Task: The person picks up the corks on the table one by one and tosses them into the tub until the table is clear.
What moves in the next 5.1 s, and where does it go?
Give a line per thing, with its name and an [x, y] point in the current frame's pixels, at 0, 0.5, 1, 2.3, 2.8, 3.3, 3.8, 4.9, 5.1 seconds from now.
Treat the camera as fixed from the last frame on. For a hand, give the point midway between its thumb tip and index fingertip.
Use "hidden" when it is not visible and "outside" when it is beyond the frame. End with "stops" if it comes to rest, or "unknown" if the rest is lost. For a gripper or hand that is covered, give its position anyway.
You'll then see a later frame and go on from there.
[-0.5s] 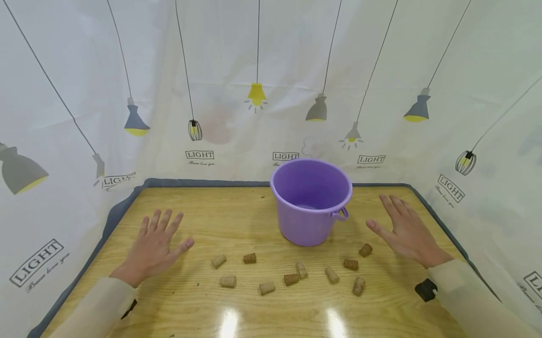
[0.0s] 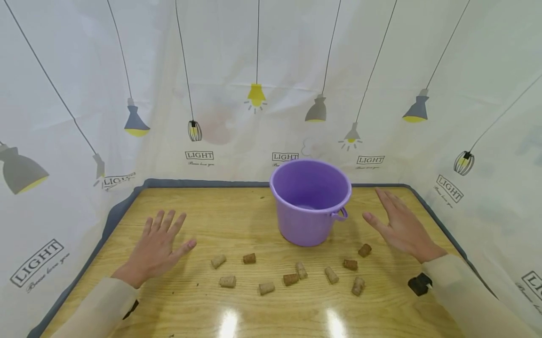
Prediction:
right hand: [367, 198] [363, 194] [356, 188] [342, 181] stops

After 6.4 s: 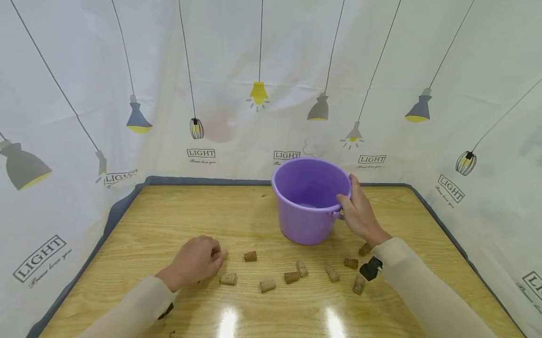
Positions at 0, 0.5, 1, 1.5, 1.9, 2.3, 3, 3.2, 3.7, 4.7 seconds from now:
light tan cork: [220, 255] [227, 247] [236, 236] [243, 226] [247, 219] [254, 211] [263, 200] [267, 198] [278, 191] [299, 186]
left hand: [225, 254] [231, 246] [239, 235] [245, 225] [249, 219] [256, 212] [264, 201] [268, 199] [279, 194] [298, 189]

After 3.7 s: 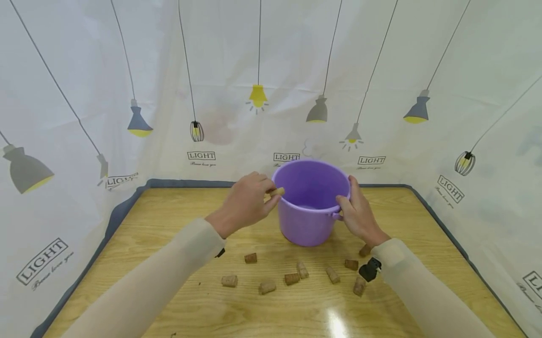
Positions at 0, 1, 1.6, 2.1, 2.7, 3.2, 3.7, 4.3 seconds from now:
light tan cork: [277, 192] [298, 187] [303, 190] [306, 201] hidden hidden hidden hidden
left hand: [279, 195] [297, 191] [301, 193] [303, 194] [303, 187] [290, 187] [283, 187] [273, 194]

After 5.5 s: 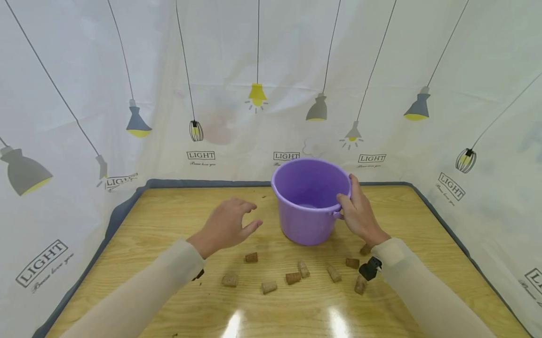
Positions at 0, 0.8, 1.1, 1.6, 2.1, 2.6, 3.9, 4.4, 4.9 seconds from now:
dark brown cork: [252, 257] [252, 257] [252, 257] [252, 257] [252, 257] [253, 257] [256, 242] [258, 234] [263, 225]
left hand: [260, 213] [258, 232] [255, 239] [255, 246] [253, 252] [249, 255] [255, 242] [258, 235] [261, 227]

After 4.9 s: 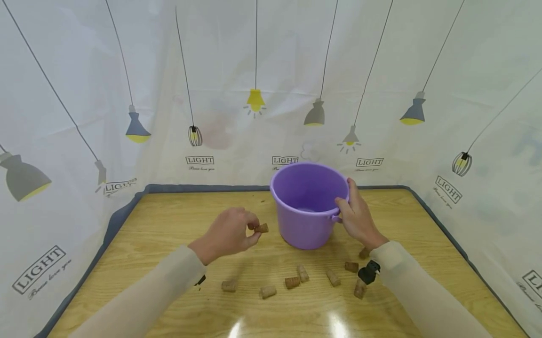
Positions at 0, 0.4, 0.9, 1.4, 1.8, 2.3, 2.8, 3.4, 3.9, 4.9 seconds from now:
dark brown cork: [262, 228] [265, 222] [270, 215] [275, 208] [281, 201] [289, 196] [296, 193] [300, 194] hidden hidden
left hand: [260, 231] [263, 224] [268, 218] [274, 211] [279, 204] [285, 199] [291, 197] [295, 198] [298, 194] [279, 197]

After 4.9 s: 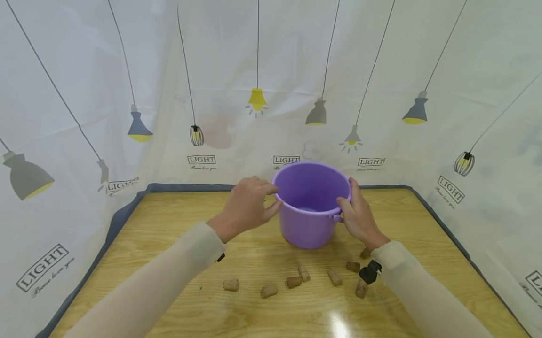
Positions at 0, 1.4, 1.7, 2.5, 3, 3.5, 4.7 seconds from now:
left hand: [280, 197] [258, 221] [252, 229] [243, 247] [238, 265] [238, 276] [232, 277]

